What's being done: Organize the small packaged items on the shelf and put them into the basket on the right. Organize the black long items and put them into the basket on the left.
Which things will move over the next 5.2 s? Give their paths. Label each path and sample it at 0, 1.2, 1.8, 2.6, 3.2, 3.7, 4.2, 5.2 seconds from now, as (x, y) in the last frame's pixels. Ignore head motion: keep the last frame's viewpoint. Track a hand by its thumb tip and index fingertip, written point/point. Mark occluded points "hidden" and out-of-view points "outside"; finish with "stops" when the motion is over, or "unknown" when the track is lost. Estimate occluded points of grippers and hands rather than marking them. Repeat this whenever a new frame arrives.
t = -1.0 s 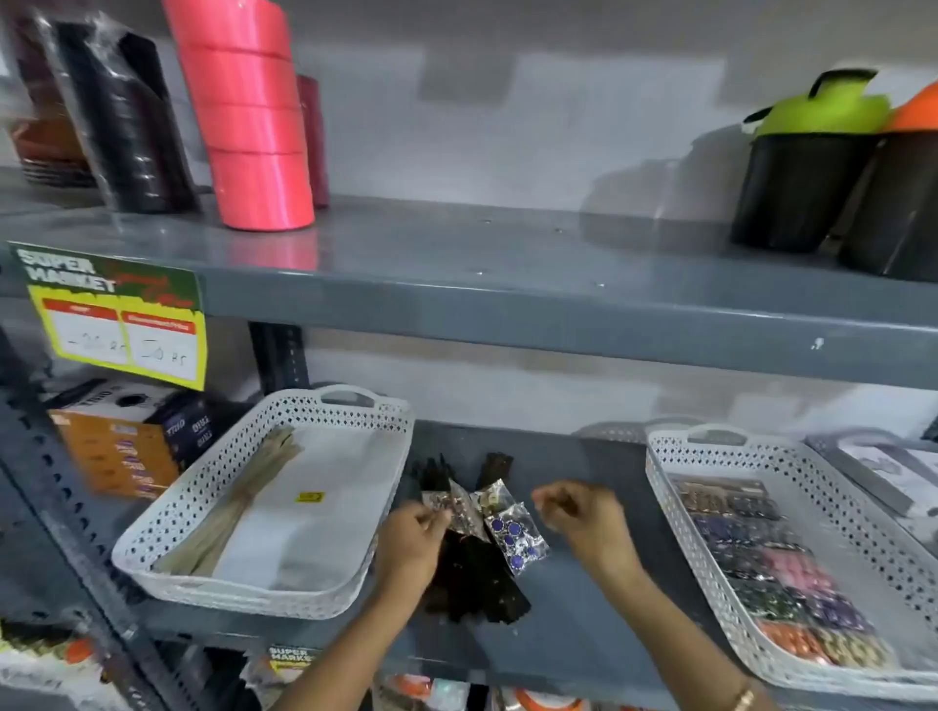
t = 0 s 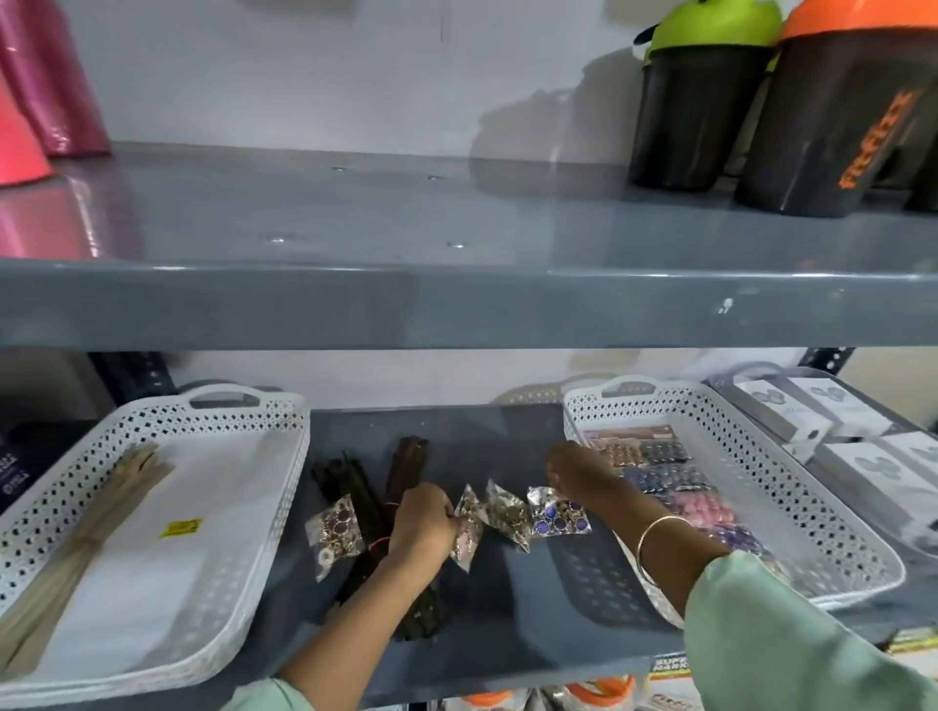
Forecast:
clear packet of pale pink buttons: (466, 528) hidden (494, 549) stops
clear packet of silver buttons: (334, 534) (334, 540) (399, 480) (568, 566) (572, 563) (572, 563) (572, 563) (562, 574)
bundle of black zippers: (378, 545) (378, 545) (378, 545) (378, 545) (378, 545) (399, 551) (423, 546) (384, 539)
bundle of dark brown zippers: (393, 509) (393, 509) (393, 509) (393, 509) (393, 509) (387, 534) (341, 548) (333, 525)
left hand: (468, 517)/(452, 542) (314, 507)/(326, 524) (392, 461)/(386, 461) (528, 534)/(526, 545) (347, 564)/(353, 580) (351, 555)/(366, 567) (296, 592)/(310, 599) (481, 532)/(472, 544)
right hand: (566, 471)/(556, 474) (393, 513)/(392, 503) (490, 486)/(479, 486) (591, 474)/(575, 471) (404, 522)/(415, 515) (386, 540)/(400, 521) (408, 519)/(424, 506) (573, 539)/(564, 520)

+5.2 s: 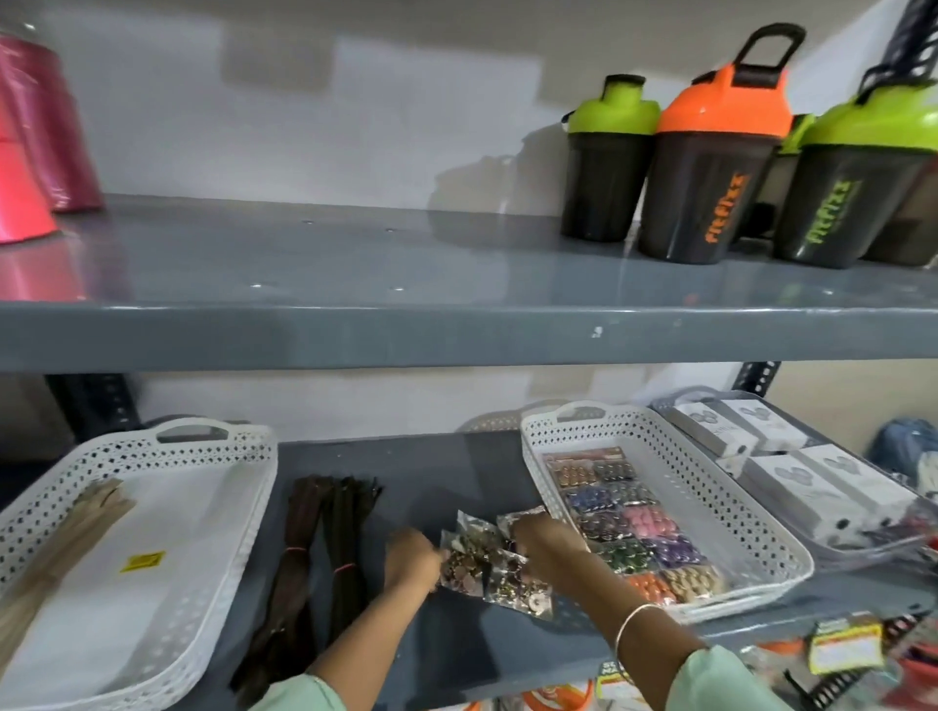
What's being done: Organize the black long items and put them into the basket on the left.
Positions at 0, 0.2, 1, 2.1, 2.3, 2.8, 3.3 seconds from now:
clear packet of blue buttons: (519, 525) (519, 525) (519, 525) (518, 517) (530, 447) (651, 501) (656, 502)
clear packet of gold buttons: (479, 537) (479, 537) (479, 537) (468, 526) (467, 470) (602, 502) (605, 505)
clear packet of pale pink buttons: (462, 567) (438, 564) (630, 550) stops
clear packet of silver buttons: (519, 586) (527, 560) (687, 542) (686, 533) stops
left hand: (445, 552)/(436, 564) (422, 557)/(429, 571) (610, 504)/(610, 516) (445, 511)/(451, 512) (453, 461)/(457, 458) (568, 470)/(568, 464) (530, 450)/(531, 439)
right hand: (532, 554)/(524, 538) (532, 538)/(529, 530) (690, 522)/(671, 519) (516, 482)/(510, 485) (552, 428)/(543, 430) (643, 475)/(637, 480) (620, 430)/(605, 429)

